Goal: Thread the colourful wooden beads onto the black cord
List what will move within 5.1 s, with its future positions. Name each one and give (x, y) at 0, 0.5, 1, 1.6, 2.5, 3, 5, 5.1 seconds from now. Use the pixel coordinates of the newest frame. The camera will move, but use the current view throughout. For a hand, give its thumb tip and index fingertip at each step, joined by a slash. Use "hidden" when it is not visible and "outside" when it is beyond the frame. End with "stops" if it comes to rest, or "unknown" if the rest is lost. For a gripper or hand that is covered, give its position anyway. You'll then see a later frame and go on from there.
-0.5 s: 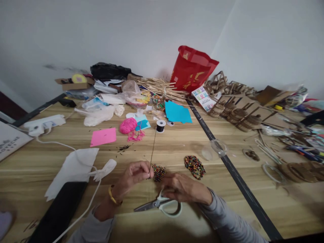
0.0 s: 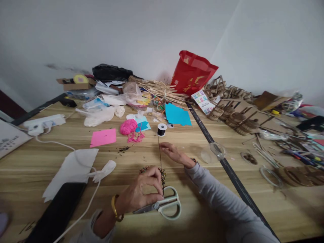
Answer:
black cord: (160, 161) (155, 165) (155, 164) (152, 142) (158, 149) (166, 158) (157, 152) (157, 156)
white spool of black cord: (161, 130) (159, 131) (158, 131) (158, 131) (156, 132) (158, 136) (159, 127) (159, 127)
left hand: (165, 199)/(162, 200) outside unknown
right hand: (162, 149)/(158, 147) (169, 140)/(165, 136) (153, 144)/(153, 150) (152, 159)/(151, 160) (162, 139)/(158, 136) (161, 144)/(162, 146) (158, 154)/(157, 167) (158, 166)/(154, 180)

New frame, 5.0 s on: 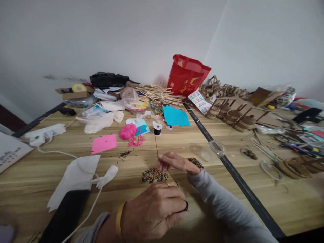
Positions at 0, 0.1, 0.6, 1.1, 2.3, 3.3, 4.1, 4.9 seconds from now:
black cord: (157, 154) (158, 158) (174, 149) (179, 156) (171, 148) (142, 160) (157, 160) (154, 160)
left hand: (187, 216)/(187, 220) (185, 214)/(186, 219) (180, 190)/(187, 191) (181, 177)/(182, 184) (122, 143)/(124, 145) (163, 164)/(166, 162) (169, 171)/(170, 175) (165, 169)/(164, 172)
right hand: (159, 155)/(159, 169) (160, 167)/(156, 181) (174, 148)/(171, 157) (181, 145)/(176, 156) (234, 152)/(236, 165) (162, 161)/(165, 168) (197, 152)/(195, 162) (169, 177)/(167, 180)

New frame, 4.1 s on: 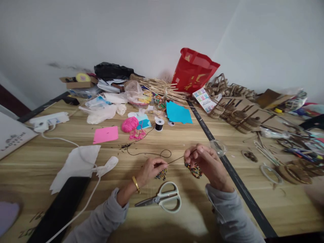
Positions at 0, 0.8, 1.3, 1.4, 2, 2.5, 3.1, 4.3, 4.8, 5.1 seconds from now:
left hand: (168, 166)/(169, 169) (164, 163)/(163, 166) (159, 162)/(156, 166) (160, 166)/(157, 169) (161, 170)/(160, 173) (161, 171)/(160, 175) (159, 176)/(161, 178) (160, 173)/(160, 175) (157, 167)/(157, 169) (155, 167)/(156, 169)
right hand: (198, 148)/(195, 158) (168, 171)/(166, 174) (184, 156)/(182, 155) (183, 161)/(178, 157) (160, 173)/(160, 173) (163, 176)/(162, 171) (165, 169)/(167, 170) (167, 170)/(169, 170) (167, 168)/(169, 169) (172, 168)/(174, 171)

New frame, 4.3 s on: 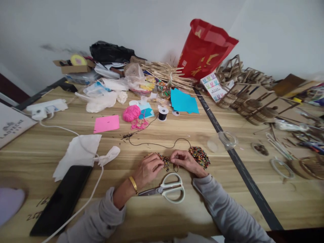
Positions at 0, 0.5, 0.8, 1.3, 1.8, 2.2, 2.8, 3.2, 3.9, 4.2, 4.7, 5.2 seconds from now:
black cord: (159, 144) (159, 146) (161, 146) (169, 142) (178, 137) (160, 139) (155, 143) stops
left hand: (163, 165)/(164, 167) (160, 159)/(160, 161) (158, 159)/(159, 160) (157, 157)/(158, 158) (156, 163)/(157, 162) (160, 157)/(159, 157) (161, 160)/(161, 159) stops

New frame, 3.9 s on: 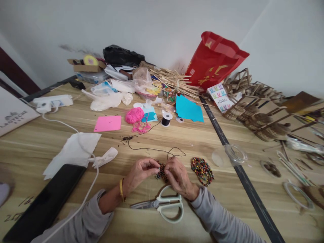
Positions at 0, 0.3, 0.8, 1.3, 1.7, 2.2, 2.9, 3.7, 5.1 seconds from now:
left hand: (160, 171)/(159, 168) (160, 171)/(159, 169) (160, 171)/(159, 169) (161, 171)/(159, 169) (161, 171)/(160, 168) (162, 171)/(160, 169) (161, 171)/(158, 170) (161, 169)/(160, 171) (142, 172)/(142, 171)
right hand: (167, 171)/(165, 173) (167, 171)/(164, 172) (167, 171)/(164, 172) (166, 170)/(163, 172) (166, 171)/(163, 172) (165, 170)/(163, 172) (163, 172)/(162, 169) (164, 171)/(162, 170) (170, 161)/(169, 163)

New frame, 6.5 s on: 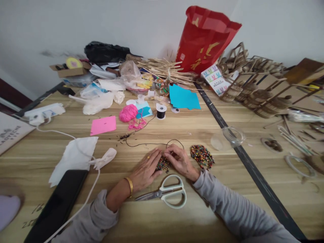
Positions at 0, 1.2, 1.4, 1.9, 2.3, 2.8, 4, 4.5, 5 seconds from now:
left hand: (163, 171)/(164, 154) (169, 160)/(173, 162) (169, 161)/(172, 163) (170, 160)/(169, 162) (170, 160)/(170, 163) (170, 170)/(171, 173) (154, 153)/(155, 154) (160, 160)/(161, 162) (159, 158)/(159, 160)
right hand: (165, 154)/(165, 156) (175, 146)/(175, 149) (175, 146)/(174, 149) (173, 147)/(173, 150) (172, 147)/(172, 150) (173, 147)/(173, 149) (171, 148)/(172, 152) (168, 152)/(167, 156) (160, 152)/(158, 153)

